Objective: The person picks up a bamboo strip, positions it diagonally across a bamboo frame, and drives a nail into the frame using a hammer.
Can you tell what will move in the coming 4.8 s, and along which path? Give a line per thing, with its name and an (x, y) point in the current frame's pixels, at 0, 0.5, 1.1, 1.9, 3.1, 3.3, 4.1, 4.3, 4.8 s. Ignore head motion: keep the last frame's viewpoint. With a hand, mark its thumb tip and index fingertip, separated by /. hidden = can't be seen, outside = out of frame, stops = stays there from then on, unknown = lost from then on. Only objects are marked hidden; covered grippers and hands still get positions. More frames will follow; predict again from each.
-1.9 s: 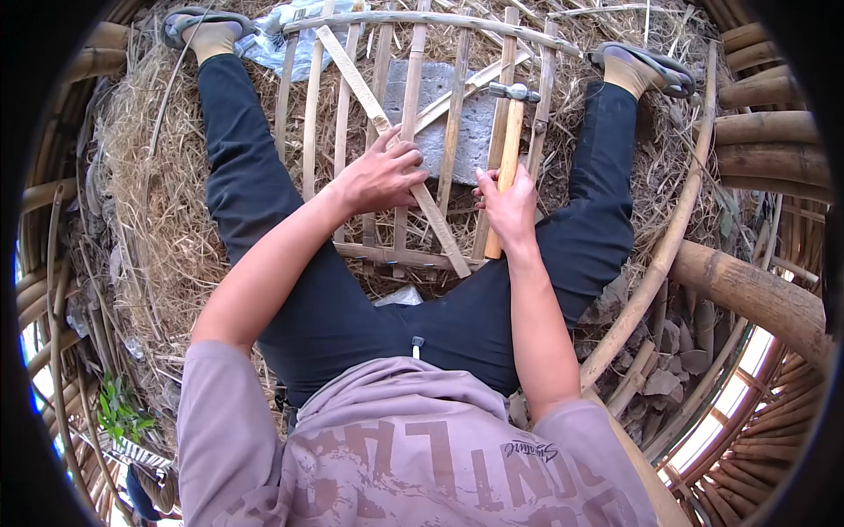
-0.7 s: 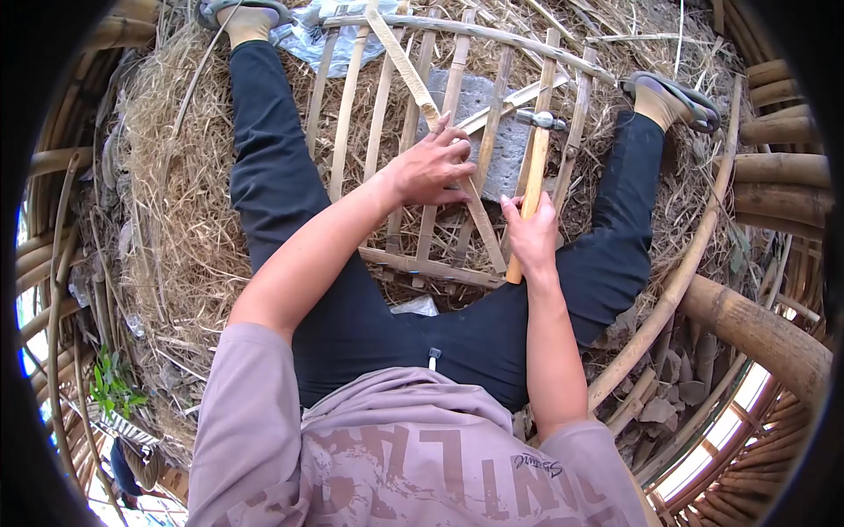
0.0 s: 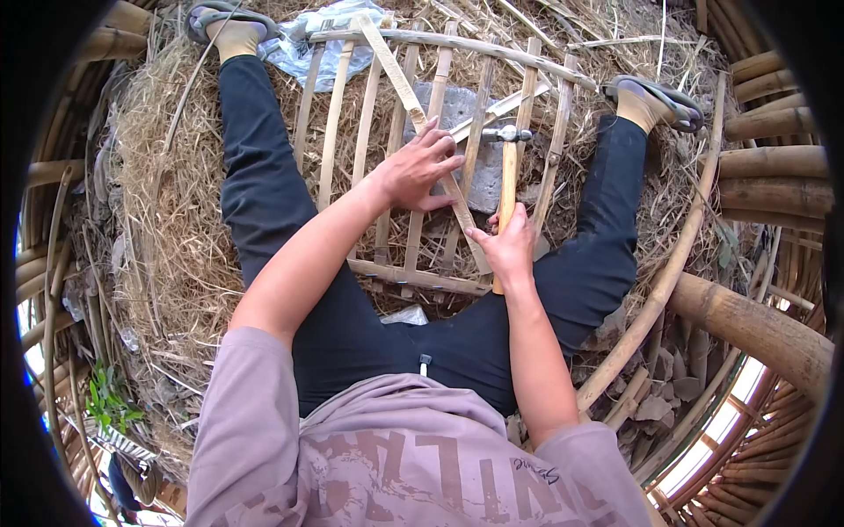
left hand: (448, 196)/(463, 159) (432, 115)/(417, 72) (427, 126)/(397, 68) (399, 115)/(355, 104) (373, 144)/(358, 152) (367, 126)/(349, 111) (404, 79)/(401, 79) (405, 79)/(405, 79) (400, 90)/(395, 92)

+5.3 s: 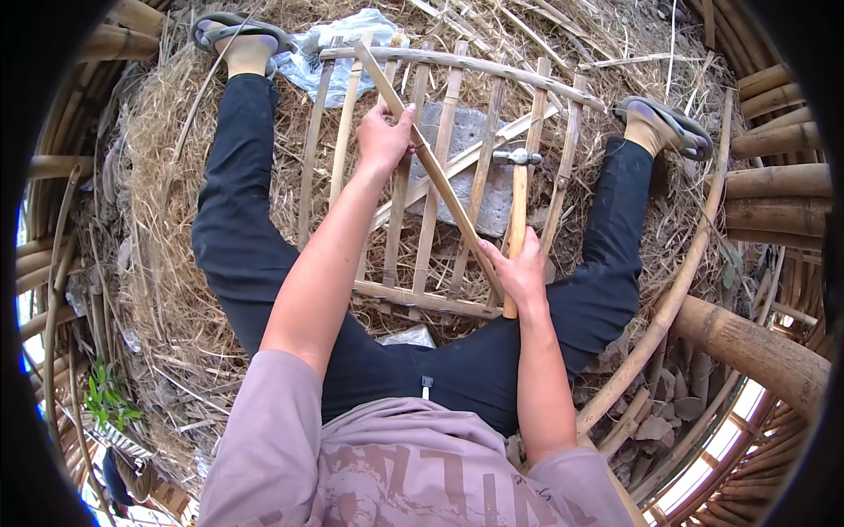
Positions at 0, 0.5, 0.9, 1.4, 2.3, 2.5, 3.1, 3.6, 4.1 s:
hammer with wooden handle: (517, 220) (518, 218) (518, 218) (517, 219) (517, 219) (518, 219) (532, 222) (550, 227) (539, 227)
left hand: (411, 108)/(400, 113) (407, 119)/(397, 123) (405, 122)/(383, 128) (405, 123)/(378, 117) stops
right hand: (482, 242)/(512, 235) (485, 239)/(511, 235) (486, 239)/(511, 236) (486, 239)/(510, 236) (480, 254)/(515, 237) (484, 253)/(517, 238) (501, 236)/(520, 243) (505, 255)/(540, 244) (493, 259)/(535, 246)

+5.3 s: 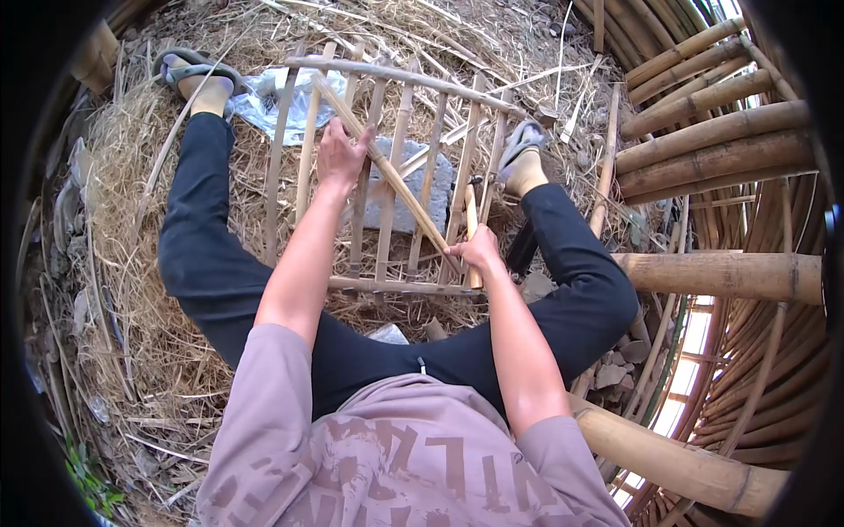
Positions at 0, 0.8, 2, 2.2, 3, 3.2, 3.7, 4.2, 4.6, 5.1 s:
hammer with wooden handle: (472, 227) (469, 232) (486, 223) (500, 230) (486, 244) stops
right hand: (446, 251)/(470, 241) (444, 258)/(468, 247) (463, 233)/(476, 237) (470, 241)/(492, 241) (455, 251)/(479, 256) stops

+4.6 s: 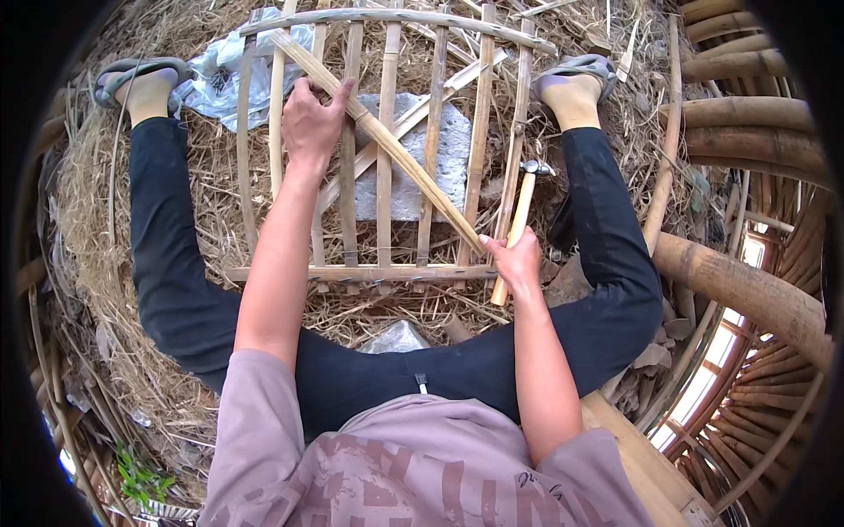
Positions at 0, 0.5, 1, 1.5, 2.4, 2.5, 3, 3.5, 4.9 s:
flat bamboo strip: (388, 141) (387, 141) (386, 140) (385, 139) (385, 137) (383, 135) (381, 132) (384, 134) (404, 130)
left hand: (355, 83)/(316, 92) (355, 83)/(315, 91) (355, 83)/(316, 91) (355, 79)/(309, 85) (348, 78)/(322, 81) (348, 76)/(320, 80) (346, 76)/(307, 70) (344, 77)/(297, 58) (340, 64)/(311, 48)

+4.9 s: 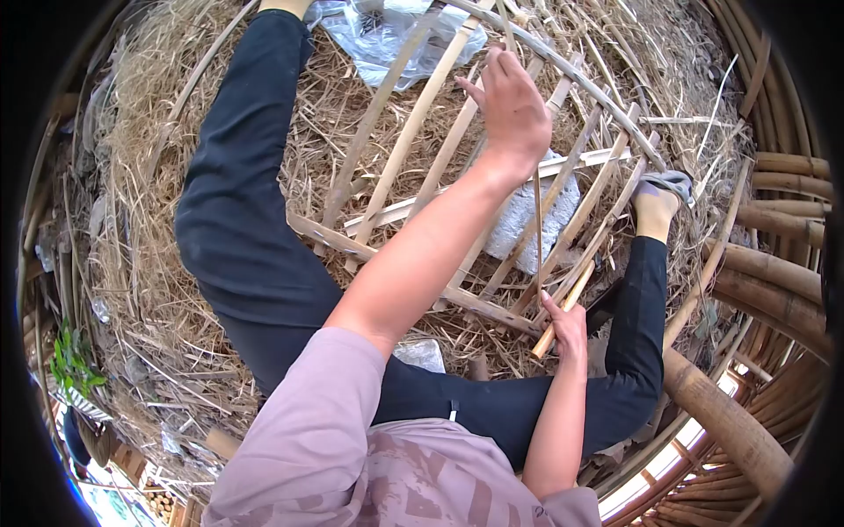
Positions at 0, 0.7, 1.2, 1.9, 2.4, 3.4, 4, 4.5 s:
flat bamboo strip: (537, 178) (515, 159) stops
left hand: (525, 92)/(513, 61) (506, 91)/(475, 67) (509, 92)/(480, 58) (509, 99)/(479, 61) (509, 98)/(468, 56) (489, 71)/(460, 47) (487, 60)/(475, 56) (481, 59)/(470, 61)

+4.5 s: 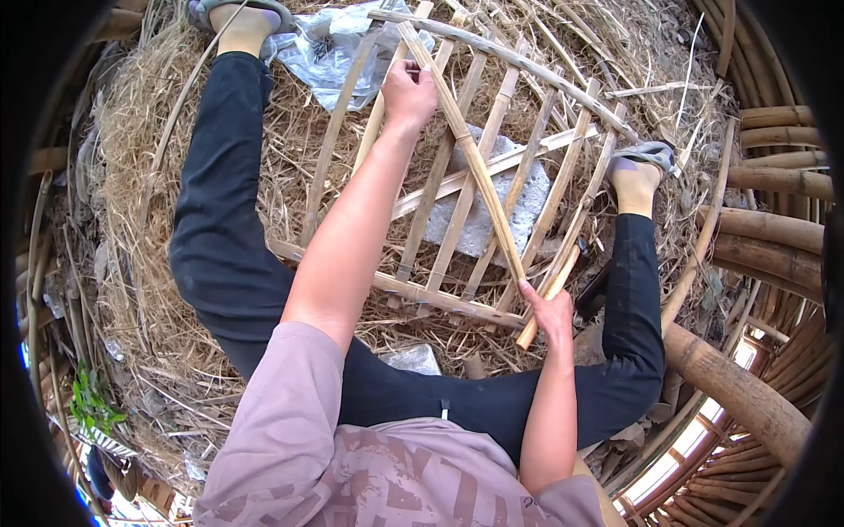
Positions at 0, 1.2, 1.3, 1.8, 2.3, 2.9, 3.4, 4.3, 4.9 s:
left hand: (427, 66)/(418, 69) (426, 69)/(416, 69) (425, 68)/(415, 68) (424, 69)/(414, 70) (424, 70)/(418, 77) (429, 68)/(422, 75) (428, 67)/(421, 74) (428, 63)/(424, 70) (426, 65)/(428, 82)

